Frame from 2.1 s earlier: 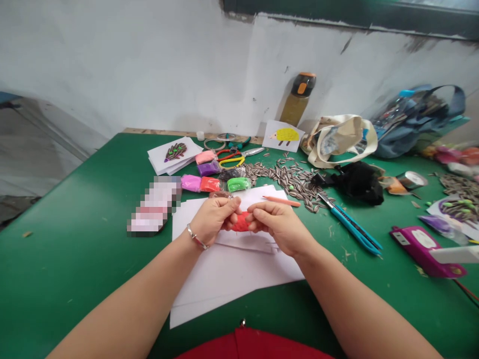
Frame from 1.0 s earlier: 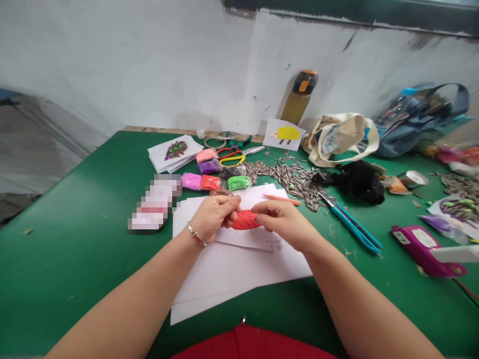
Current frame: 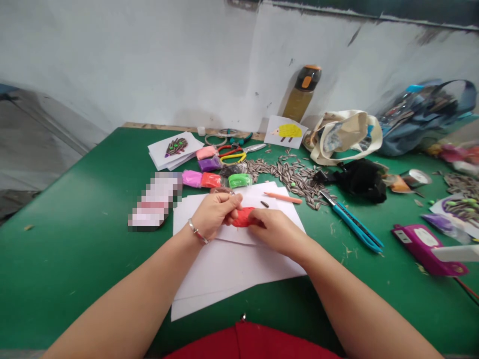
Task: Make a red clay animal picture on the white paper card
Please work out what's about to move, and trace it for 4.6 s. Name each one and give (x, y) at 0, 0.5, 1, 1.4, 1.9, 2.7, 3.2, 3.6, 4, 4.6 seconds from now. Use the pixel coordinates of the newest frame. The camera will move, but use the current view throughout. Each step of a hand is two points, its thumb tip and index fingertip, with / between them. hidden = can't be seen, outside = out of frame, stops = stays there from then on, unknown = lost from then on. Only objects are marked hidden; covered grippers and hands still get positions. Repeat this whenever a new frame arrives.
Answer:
dark sunflower seed: (264, 204) (264, 204) (264, 204) (264, 204) (264, 204) (264, 204) (265, 204) (264, 205) (257, 226) (255, 229)
left hand: (247, 194)/(241, 209) (248, 195)/(241, 210) (248, 196)/(241, 210) (247, 195)/(242, 209) (246, 195)/(241, 210) (246, 242)/(252, 237) (244, 228)/(249, 228) (245, 227)/(249, 229) (246, 226)/(246, 230) (245, 225)/(249, 226)
right hand: (258, 227)/(255, 232) (267, 224)/(254, 230) (261, 229)/(249, 235) (262, 231)/(249, 234) (268, 230)/(252, 234) (276, 241)/(255, 233) (272, 204)/(267, 205) (271, 205)/(267, 210) (265, 227)/(261, 231) (263, 227)/(260, 231)

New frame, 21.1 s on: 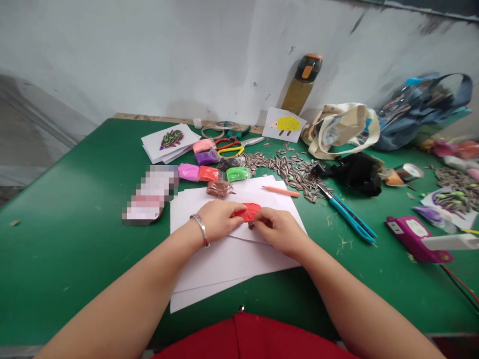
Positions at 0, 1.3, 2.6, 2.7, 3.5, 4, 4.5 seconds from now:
dark sunflower seed: (252, 224) (253, 224) (258, 190) (259, 190) (261, 197) hidden hidden
left hand: (243, 219)/(245, 220) (243, 220)/(245, 222) (246, 203)/(242, 211) (247, 198)/(242, 208) (253, 206)/(252, 206) (257, 200)/(260, 201) (255, 200)/(256, 206)
right hand: (260, 224)/(256, 228) (262, 221)/(256, 227) (266, 191)/(264, 193) (268, 190)/(264, 193) (267, 195)/(262, 190) (244, 212)/(244, 208) (254, 205)/(248, 209)

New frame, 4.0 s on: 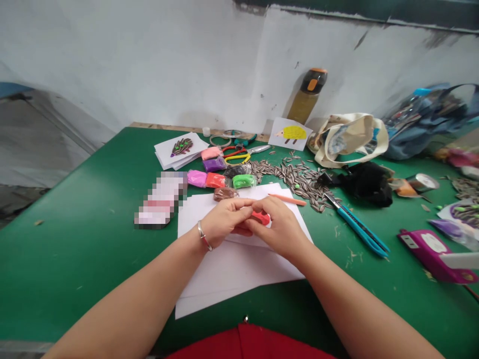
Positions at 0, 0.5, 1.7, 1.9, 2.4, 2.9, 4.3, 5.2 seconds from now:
small brown clay piece: hidden hidden hidden (252, 210) hidden hidden (241, 234) (243, 233)
left hand: (264, 207)/(267, 209) (262, 207)/(262, 213) (260, 208)/(258, 223) (250, 199)/(250, 208) (246, 204)/(244, 216) (246, 207)/(244, 219) stops
right hand: (251, 219)/(250, 215) (260, 213)/(255, 216) (259, 213)/(254, 216) (259, 212)/(256, 219) (246, 224)/(249, 231) (248, 228)/(247, 231) (260, 241)/(247, 241) (269, 218)/(257, 218)

